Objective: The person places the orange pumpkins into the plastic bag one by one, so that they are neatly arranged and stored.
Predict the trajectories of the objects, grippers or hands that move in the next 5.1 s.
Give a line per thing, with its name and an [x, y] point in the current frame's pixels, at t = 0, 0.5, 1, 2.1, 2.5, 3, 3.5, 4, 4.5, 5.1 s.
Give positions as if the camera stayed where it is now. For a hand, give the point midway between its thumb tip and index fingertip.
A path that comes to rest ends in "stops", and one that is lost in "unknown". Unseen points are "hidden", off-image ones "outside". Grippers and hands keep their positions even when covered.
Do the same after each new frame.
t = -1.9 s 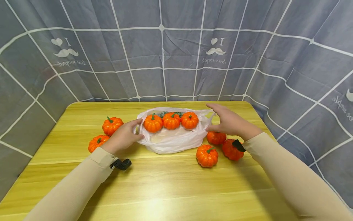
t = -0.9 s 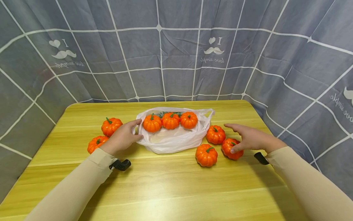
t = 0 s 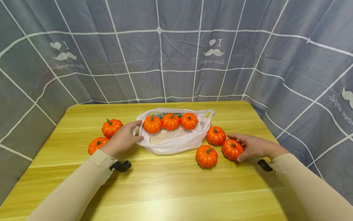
small orange pumpkin: [232, 149] [233, 150] [233, 149] [233, 149] [233, 150] [234, 139] [204, 124] [173, 121] [160, 127] [157, 135]
right hand: [230, 148] [230, 149] [229, 149] [230, 150] [231, 150] [231, 139] [201, 122] [170, 120] [158, 127] [156, 135]

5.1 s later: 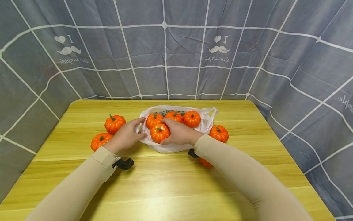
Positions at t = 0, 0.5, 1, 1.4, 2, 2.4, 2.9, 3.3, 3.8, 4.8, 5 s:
right hand: [158, 132] [159, 135] [160, 135] [160, 135] [159, 136] [159, 136] [160, 134] [168, 126] [196, 116] [216, 130] [216, 133]

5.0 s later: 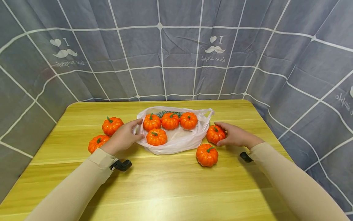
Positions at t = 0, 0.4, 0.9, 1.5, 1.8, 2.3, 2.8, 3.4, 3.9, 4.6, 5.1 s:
small orange pumpkin: [216, 134] [216, 135] [216, 135] [216, 135] [216, 135] [217, 136] [212, 126] [184, 120] [175, 125] [175, 132] [176, 134]
right hand: [214, 133] [214, 135] [213, 135] [213, 135] [213, 135] [215, 135] [211, 126] [183, 119] [174, 124] [174, 131] [175, 132]

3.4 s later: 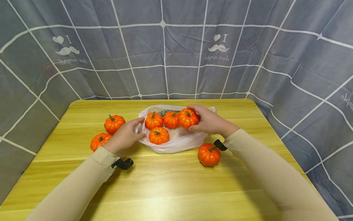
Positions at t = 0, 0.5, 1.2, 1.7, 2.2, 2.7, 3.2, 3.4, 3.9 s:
small orange pumpkin: [188, 119] [178, 124] [177, 131] [178, 133] stops
right hand: [186, 118] [176, 123] [177, 130] [178, 131] [178, 133] [178, 133] [183, 127] [189, 127] [203, 134]

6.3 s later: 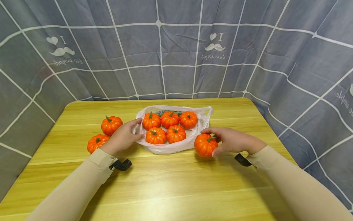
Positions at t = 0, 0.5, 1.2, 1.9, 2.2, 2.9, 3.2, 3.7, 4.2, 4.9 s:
small orange pumpkin: [206, 145] [196, 120] [194, 127] [195, 132] [195, 133] stops
right hand: [204, 145] [195, 120] [191, 125] [195, 132] [195, 132] [192, 134] [191, 135] [191, 135] [190, 136] [191, 132]

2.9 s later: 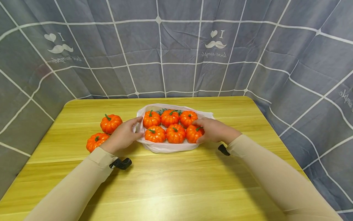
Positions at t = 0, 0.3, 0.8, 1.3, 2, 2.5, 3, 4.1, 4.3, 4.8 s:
left hand: [141, 125] [141, 125] [141, 125] [140, 125] [140, 125] [141, 125] [141, 125] [107, 129] [99, 131] [100, 137]
right hand: [192, 133] [192, 134] [191, 134] [191, 135] [191, 131] [203, 112] [200, 119] [202, 115] stops

